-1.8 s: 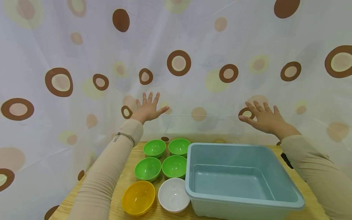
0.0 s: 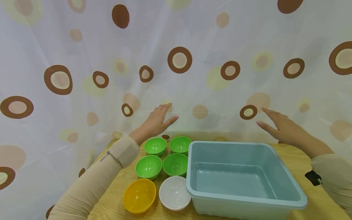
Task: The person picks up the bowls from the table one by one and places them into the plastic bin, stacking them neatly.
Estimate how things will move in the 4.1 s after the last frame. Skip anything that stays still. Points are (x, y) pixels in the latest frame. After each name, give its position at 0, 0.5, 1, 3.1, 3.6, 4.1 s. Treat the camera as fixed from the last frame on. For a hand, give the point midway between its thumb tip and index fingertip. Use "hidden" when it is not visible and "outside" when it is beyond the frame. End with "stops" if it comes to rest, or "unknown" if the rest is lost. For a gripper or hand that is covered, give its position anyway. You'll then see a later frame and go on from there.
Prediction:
left hand: (178, 110) (177, 114) (175, 120) (181, 172) (181, 188) (185, 191)
right hand: (260, 116) (267, 122) (275, 129) unknown

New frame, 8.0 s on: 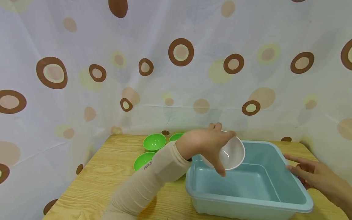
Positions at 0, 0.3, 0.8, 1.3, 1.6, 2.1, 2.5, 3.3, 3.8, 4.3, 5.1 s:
white plastic bowl: (224, 152) (236, 155) (239, 162) (238, 169) (236, 172) (236, 177) (235, 179) stops
left hand: (233, 153) (244, 157) (247, 163) (246, 169) (244, 170) (245, 174) (245, 176) (244, 176) (239, 173) (239, 165) (218, 153)

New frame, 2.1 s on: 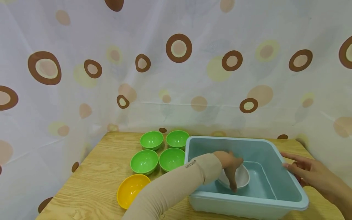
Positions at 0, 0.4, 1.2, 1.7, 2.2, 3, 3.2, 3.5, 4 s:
left hand: (242, 172) (242, 174) (240, 174) (236, 171) (236, 163) (215, 151) (203, 148) (186, 153) (159, 171)

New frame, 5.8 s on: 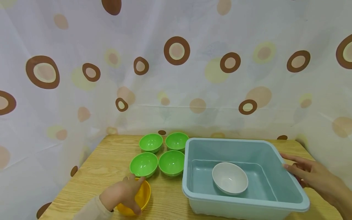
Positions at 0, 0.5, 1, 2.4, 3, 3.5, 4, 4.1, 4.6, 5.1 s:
yellow plastic bowl: (134, 197) (133, 197) (136, 196) (190, 154) (217, 151) (231, 159) (232, 162) (233, 163) (234, 171) (233, 176)
left hand: (148, 191) (148, 192) (151, 193) (200, 154) (227, 152) (242, 160) (243, 164) (244, 164) (243, 171) (242, 175)

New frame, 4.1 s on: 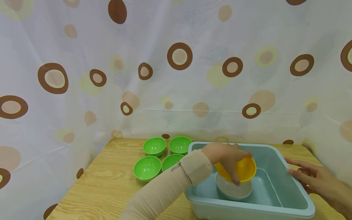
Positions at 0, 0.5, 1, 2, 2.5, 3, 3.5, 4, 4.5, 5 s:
yellow plastic bowl: (236, 166) (237, 175) (236, 180) stops
left hand: (247, 168) (247, 176) (246, 180) (245, 182) (245, 182) (245, 181) (241, 180) (235, 168) (206, 140) (177, 141)

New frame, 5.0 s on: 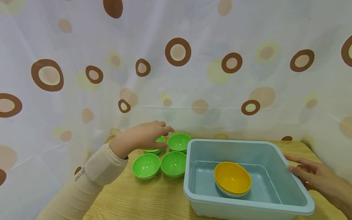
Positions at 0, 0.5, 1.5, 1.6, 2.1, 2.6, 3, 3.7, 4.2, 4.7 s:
green plastic bowl: (146, 166) (146, 166) (146, 166) (146, 167) (146, 167) (146, 167) (147, 167) (145, 165) (150, 153) (173, 136)
left hand: (175, 139) (160, 150) (157, 162) (157, 162) (157, 163) (158, 164) (158, 164) (157, 163) (161, 152) (182, 137)

